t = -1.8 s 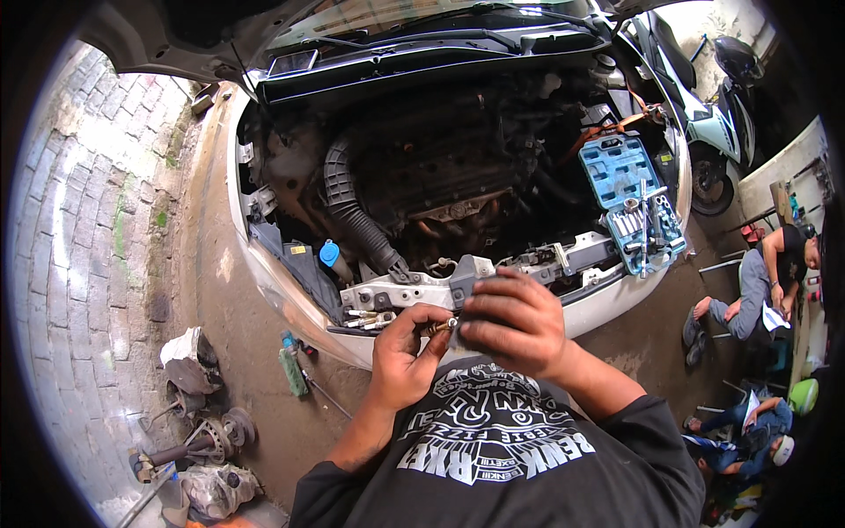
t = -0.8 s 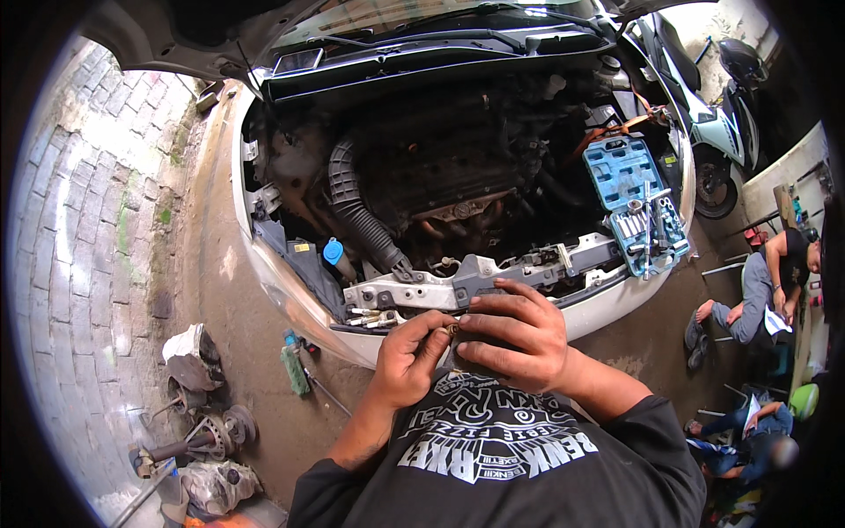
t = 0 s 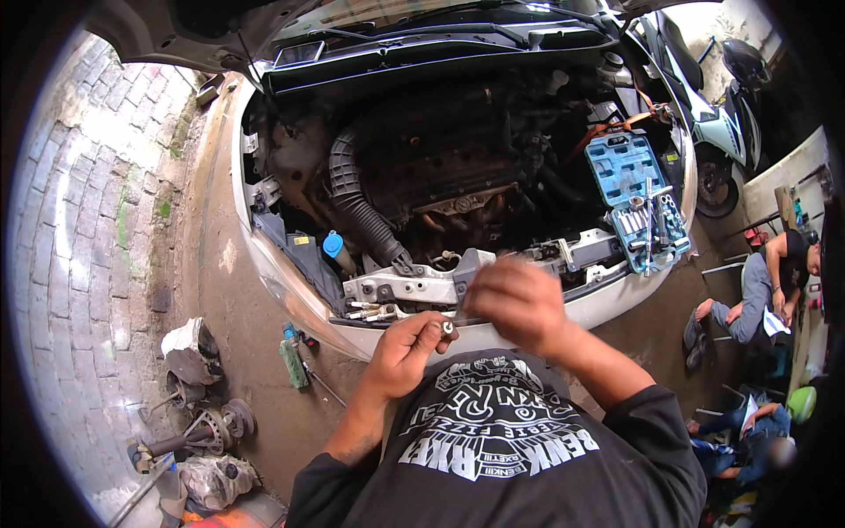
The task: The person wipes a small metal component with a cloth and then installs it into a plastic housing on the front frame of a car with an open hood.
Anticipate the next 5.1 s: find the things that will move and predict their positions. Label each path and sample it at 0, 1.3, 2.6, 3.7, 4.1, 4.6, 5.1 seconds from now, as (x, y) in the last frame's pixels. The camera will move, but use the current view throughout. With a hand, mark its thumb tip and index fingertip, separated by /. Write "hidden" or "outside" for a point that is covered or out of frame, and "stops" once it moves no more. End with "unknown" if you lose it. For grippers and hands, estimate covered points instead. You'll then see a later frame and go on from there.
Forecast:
spark plug: (446, 327) (509, 447) (465, 317) (454, 307) (453, 301) (455, 307) hidden
small dark abrasive cloth: (465, 312) (553, 291) (488, 329) (477, 310) (481, 303) (475, 313) hidden
left hand: (442, 329)/(451, 328) (483, 441)/(528, 438) (472, 327)/(472, 308) (459, 314)/(459, 300) (454, 310)/(457, 296) (446, 310)/(453, 301) (406, 293)/(420, 289)
right hand: (485, 318)/(475, 305) (538, 293)/(539, 282) (492, 341)/(491, 318) (483, 333)/(478, 314) (479, 324)/(476, 304) (482, 326)/(478, 304) (452, 331)/(454, 318)

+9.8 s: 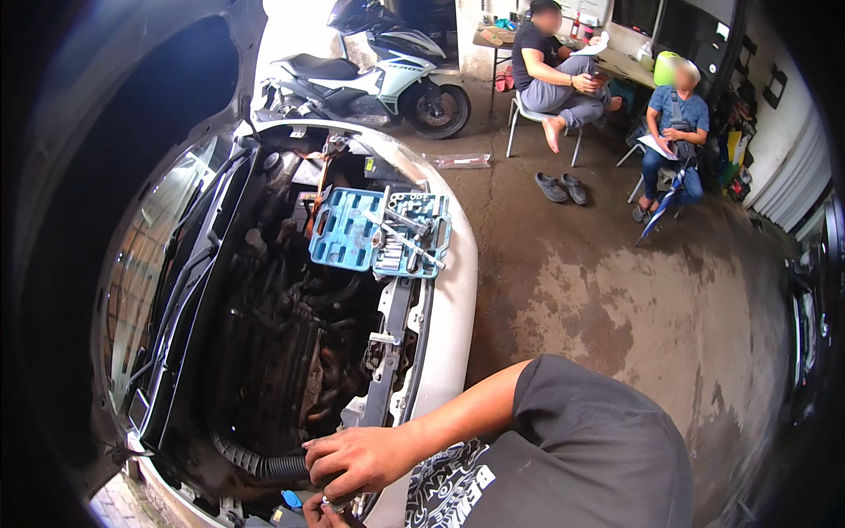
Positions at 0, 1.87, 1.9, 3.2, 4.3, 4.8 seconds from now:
spark plug: (326, 503) (349, 488) (349, 487) outside outside (296, 504)
small dark abrasive cloth: (341, 499) (354, 493) (357, 491) (411, 362) (413, 370) (412, 362)
left hand: (325, 498)/(324, 488) (353, 488)/(343, 481) (352, 488)/(342, 480) outside/(278, 527) outside (299, 506)/(295, 498)
right hand: (347, 495)/(330, 491) (372, 493)/(348, 494) (367, 484)/(345, 486) (407, 369)/(402, 365) (414, 378)/(407, 373) (411, 368)/(405, 364)

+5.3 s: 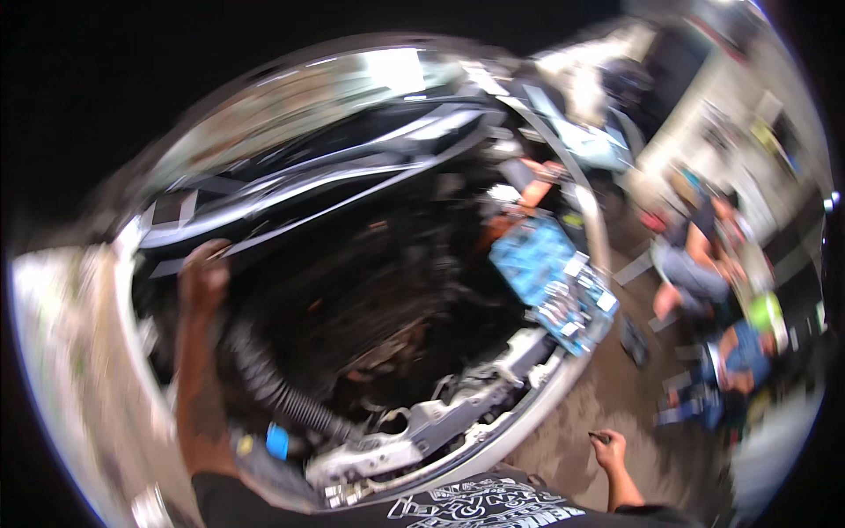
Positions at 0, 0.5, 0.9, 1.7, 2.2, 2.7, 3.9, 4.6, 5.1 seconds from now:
spark plug: hidden hidden hidden hidden (334, 486) (339, 492) (431, 474) (441, 484) (435, 485)
small dark abrasive cloth: (599, 437) (585, 508) (588, 482) (571, 442) (567, 431) (550, 440) (481, 484) (490, 502) (490, 502)
left hand: (206, 264)/(202, 252) (207, 212)/(211, 209) (212, 215)/(208, 209) (362, 466)/(348, 448) (340, 487)/(330, 476) (350, 491)/(339, 481) (428, 478)/(434, 467) (443, 486)/(441, 478) (439, 491)/(436, 482)
right hand: (589, 434)/(593, 430) (576, 510)/(583, 509) (580, 487)/(586, 482) (565, 446)/(567, 440) (559, 436)/(559, 429) (544, 444)/(546, 437) (489, 485)/(491, 480) (489, 503)/(492, 500) (489, 502)/(496, 501)

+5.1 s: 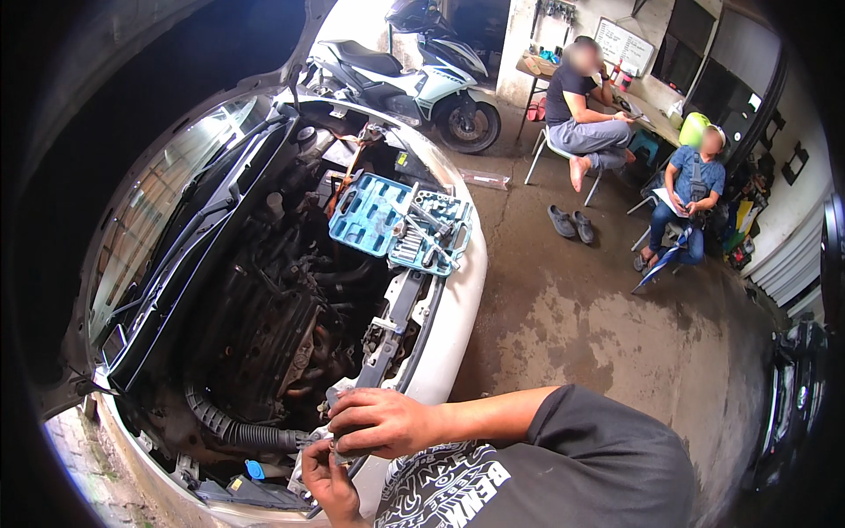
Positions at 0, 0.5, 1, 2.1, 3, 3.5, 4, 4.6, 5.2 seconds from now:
right hand: (357, 450)/(340, 445) (356, 457)/(339, 453) (365, 455)/(345, 453) (371, 448)/(346, 446) (365, 451)/(343, 446) (370, 455)/(347, 452) (373, 455)/(348, 455) (365, 455)/(345, 451) (373, 456)/(346, 451)

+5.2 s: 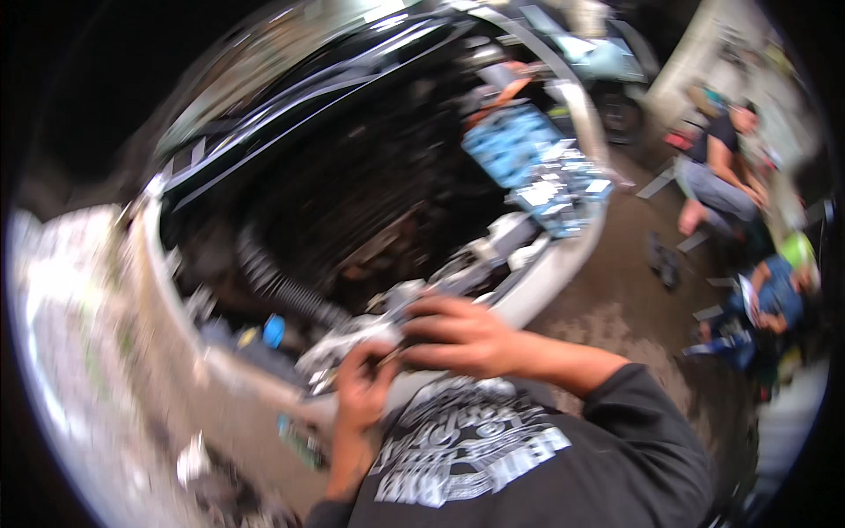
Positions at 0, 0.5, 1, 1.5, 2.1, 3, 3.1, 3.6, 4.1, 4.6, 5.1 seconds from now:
small dark abrasive cloth: (405, 359) (402, 355) (404, 363) (398, 355) (404, 349) (413, 340) (411, 359) (413, 361) (408, 359) (405, 352) (402, 345)
left hand: (393, 362)/(387, 348) (370, 354)/(376, 338) (378, 349)/(377, 336) (378, 347)/(377, 334) (375, 353)/(373, 342) (395, 348)/(396, 336) (395, 348)/(397, 337) (394, 349)/(394, 338) (393, 351)/(394, 340) (380, 353)/(382, 344) (370, 349)/(374, 340)
right hand: (431, 373)/(409, 357) (413, 365)/(400, 351) (413, 369)/(400, 355) (409, 360)/(399, 345) (420, 354)/(402, 344) (423, 353)/(408, 344) (424, 357)/(410, 348) (426, 360)/(407, 352) (426, 360)/(406, 354) (423, 361)/(405, 355) (411, 359)/(399, 348)

